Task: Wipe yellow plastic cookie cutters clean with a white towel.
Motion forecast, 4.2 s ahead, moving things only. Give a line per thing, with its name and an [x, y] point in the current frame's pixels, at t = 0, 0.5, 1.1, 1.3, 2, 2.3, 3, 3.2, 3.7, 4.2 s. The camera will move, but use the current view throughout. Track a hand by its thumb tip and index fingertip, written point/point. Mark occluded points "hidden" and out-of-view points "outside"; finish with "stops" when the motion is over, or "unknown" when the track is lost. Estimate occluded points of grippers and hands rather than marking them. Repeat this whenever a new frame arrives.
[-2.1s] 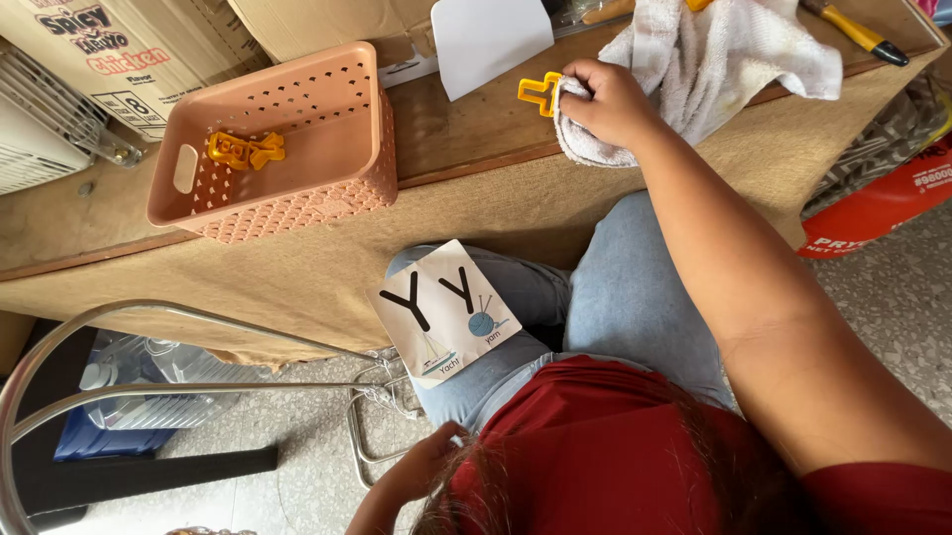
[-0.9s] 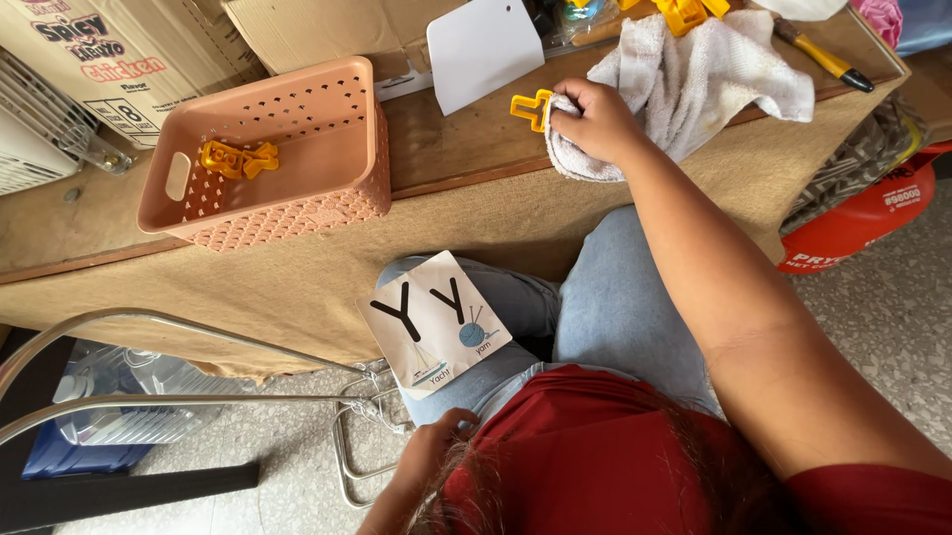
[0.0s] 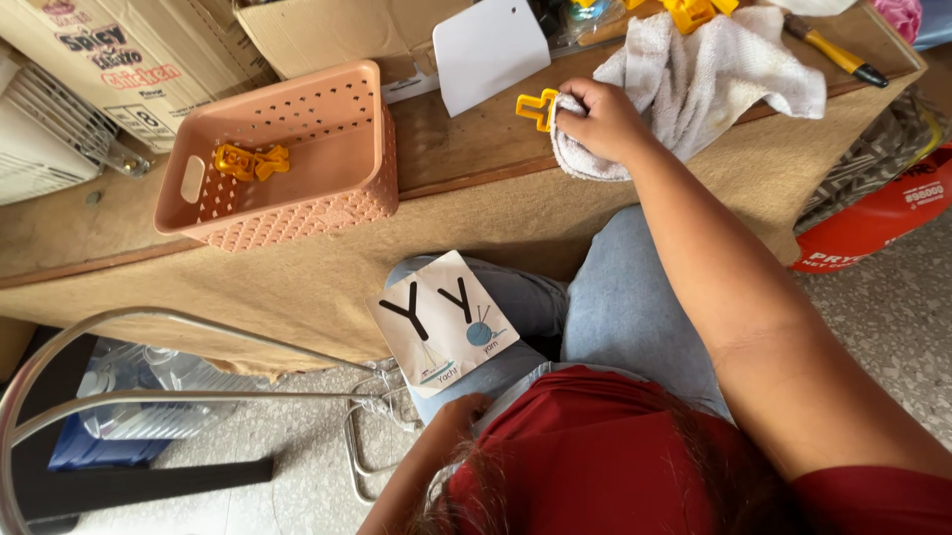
yellow T-shaped cookie cutter: [540, 108] [541, 108] [545, 109] [552, 118] [546, 113] [547, 109] [538, 108] [539, 110] [544, 133] [533, 119]
left hand: [495, 429]/[489, 403] [466, 414]/[471, 394] [470, 264]/[477, 253] [495, 129]/[493, 120] [544, 140]/[537, 93] [552, 137]/[541, 94] [527, 107]/[526, 85] [528, 107]/[527, 86] [542, 120]/[553, 99] [529, 109]/[534, 88]
right hand: [556, 117]/[554, 102] [557, 118]/[555, 100] [565, 106]/[563, 90] [573, 110]/[574, 93] [560, 126]/[555, 108] [562, 118]/[559, 98] [560, 119]/[554, 101] [566, 108]/[559, 98] [558, 126]/[560, 119] [550, 143]/[551, 121]

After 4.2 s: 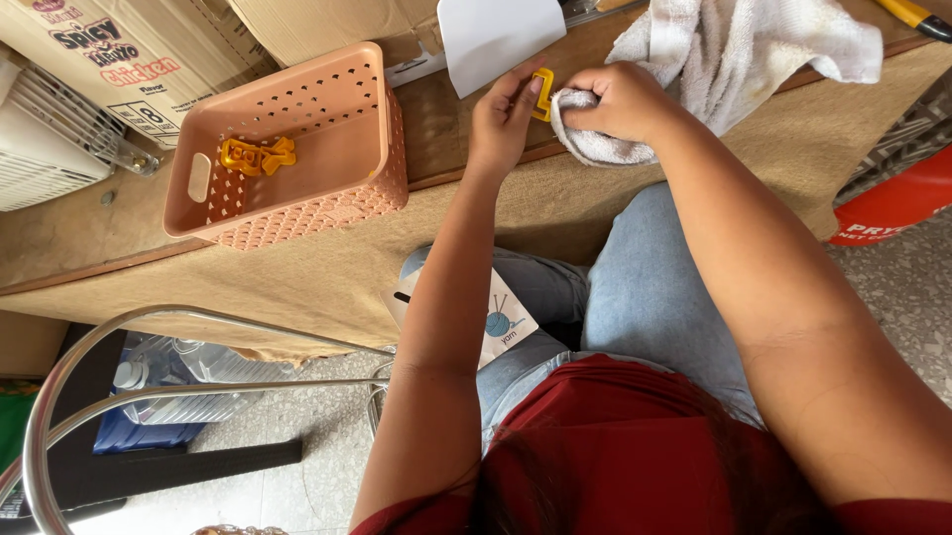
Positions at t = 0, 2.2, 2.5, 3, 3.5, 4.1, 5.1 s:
yellow T-shaped cookie cutter: [543, 95] [560, 74] [559, 69] [558, 68] [558, 67] [554, 68] [552, 61]
right hand: [562, 121]/[563, 96] [583, 95]/[580, 81] [583, 94]/[580, 82] [583, 90]/[578, 79] [583, 89]/[580, 79] [580, 88]/[577, 80] [579, 96]/[567, 82]

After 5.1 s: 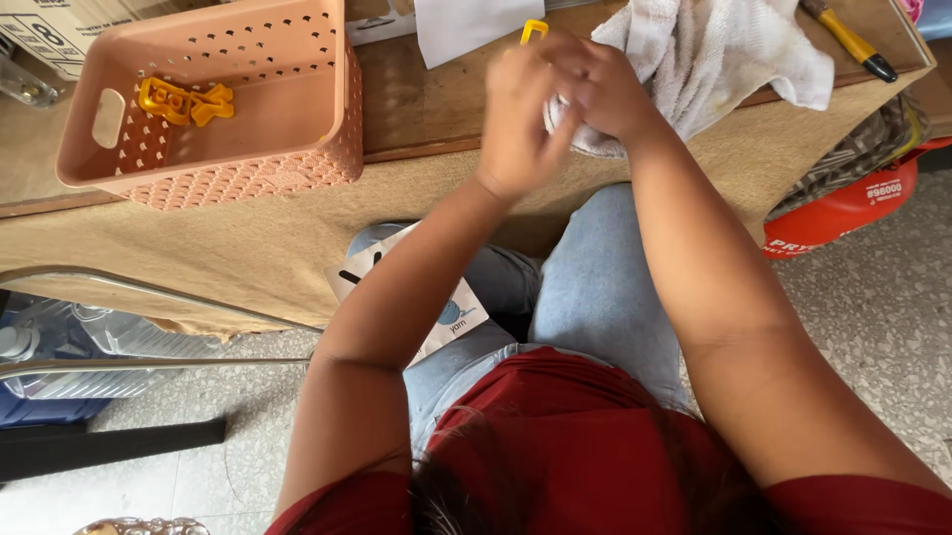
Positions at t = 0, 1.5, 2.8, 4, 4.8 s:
yellow T-shaped cookie cutter: [533, 33] [540, 53] [543, 53] [546, 52] [549, 60]
left hand: [585, 104]/[587, 81] [541, 60]/[536, 41] [542, 58]/[532, 36] [539, 55]/[540, 32] [549, 67]/[541, 39]
right hand: [556, 73]/[545, 57] [566, 71]/[560, 61] [564, 75]/[559, 64] [561, 69]/[557, 58] [575, 61]/[571, 69]

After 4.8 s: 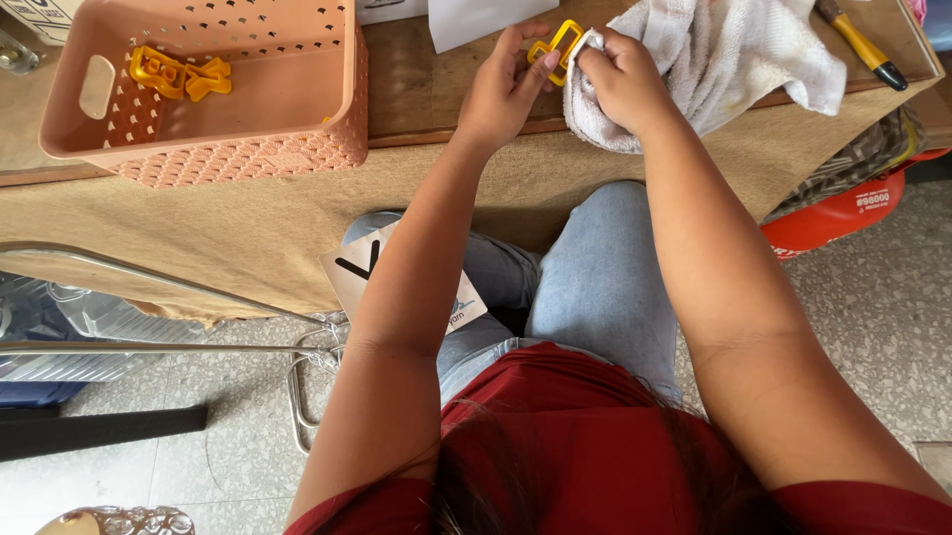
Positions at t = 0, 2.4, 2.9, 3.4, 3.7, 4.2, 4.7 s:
yellow T-shaped cookie cutter: [556, 51] [563, 85] [553, 75] [563, 47] [552, 52] [483, 57] [548, 32]
white towel: [708, 62] [700, 107] [697, 92] [711, 58] [700, 82] [620, 67] [701, 71]
right hand: [582, 52]/[578, 61] [597, 65]/[605, 77] [582, 55]/[588, 69] [576, 62]/[570, 46] [577, 55]/[572, 52] [496, 72]/[498, 55] [571, 44]/[576, 10]

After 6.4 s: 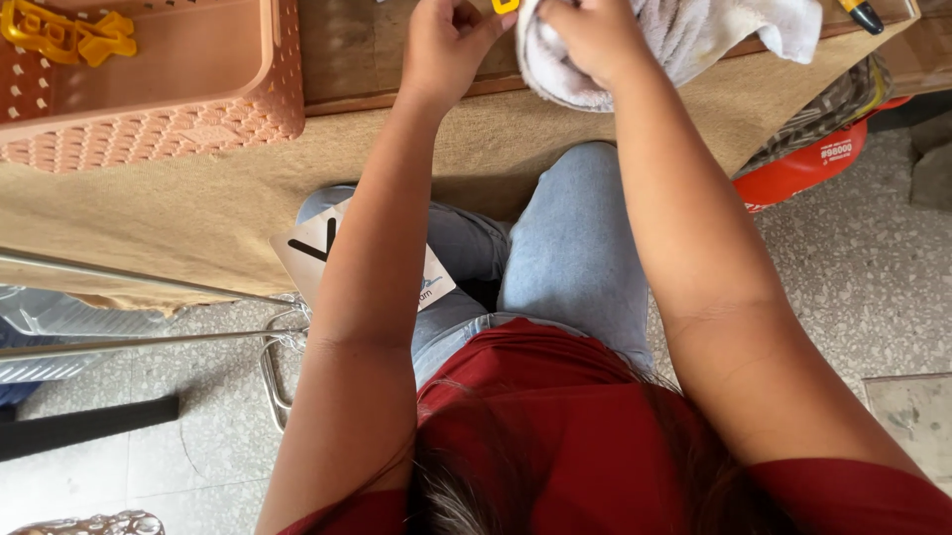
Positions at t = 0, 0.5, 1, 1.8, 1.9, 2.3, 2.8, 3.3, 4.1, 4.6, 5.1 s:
white towel: [675, 33] [682, 27] [664, 25] [663, 24] [662, 24] [663, 23] [664, 17] [661, 17] stops
left hand: [507, 17]/[486, 16] [506, 19]/[488, 10] [497, 35]/[499, 10] [498, 1]/[496, 13] [499, 3]/[499, 10] [511, 9]/[503, 14] [512, 12]/outside [507, 17]/outside [505, 8]/[503, 9] [505, 3]/outside [496, 1]/outside
right hand: outside outside [520, 8]/outside outside/[528, 0] outside/[531, 8] outside/[533, 1] outside/[539, 6] outside outside outside [514, 24]/outside

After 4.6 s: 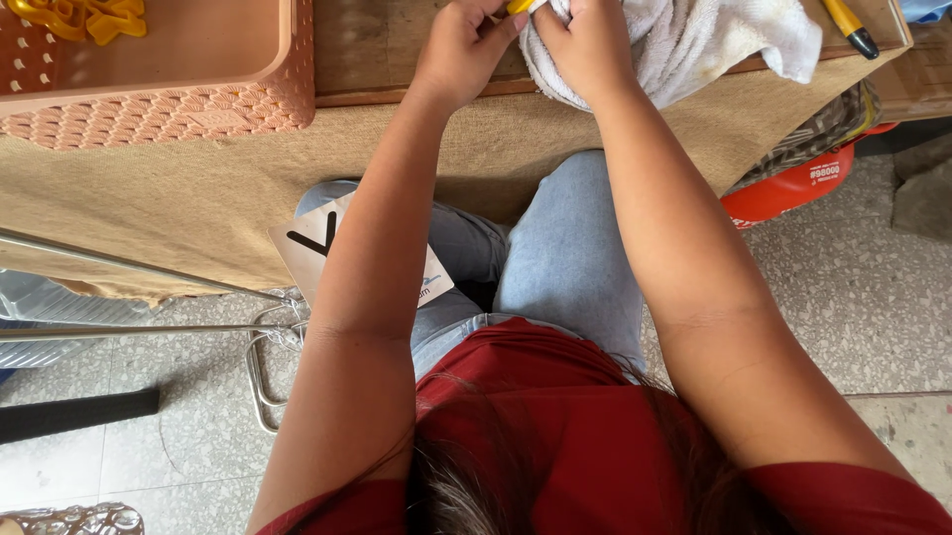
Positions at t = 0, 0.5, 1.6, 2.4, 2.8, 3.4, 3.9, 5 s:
yellow T-shaped cookie cutter: [519, 6] [528, 9] [534, 16] [551, 13] [566, 11] [523, 5] [515, 12] [523, 12]
left hand: [525, 13]/[529, 3] [516, 11]/outside [524, 19]/[526, 1] outside/[516, 1] outside [538, 31]/[529, 12] [525, 20]/[519, 22] [529, 26]/[520, 31]
right hand: [535, 4]/outside [531, 34]/[536, 6] [533, 43]/outside [548, 14]/[546, 7] [555, 5]/[554, 3] [533, 30]/outside [524, 37]/outside [528, 34]/outside

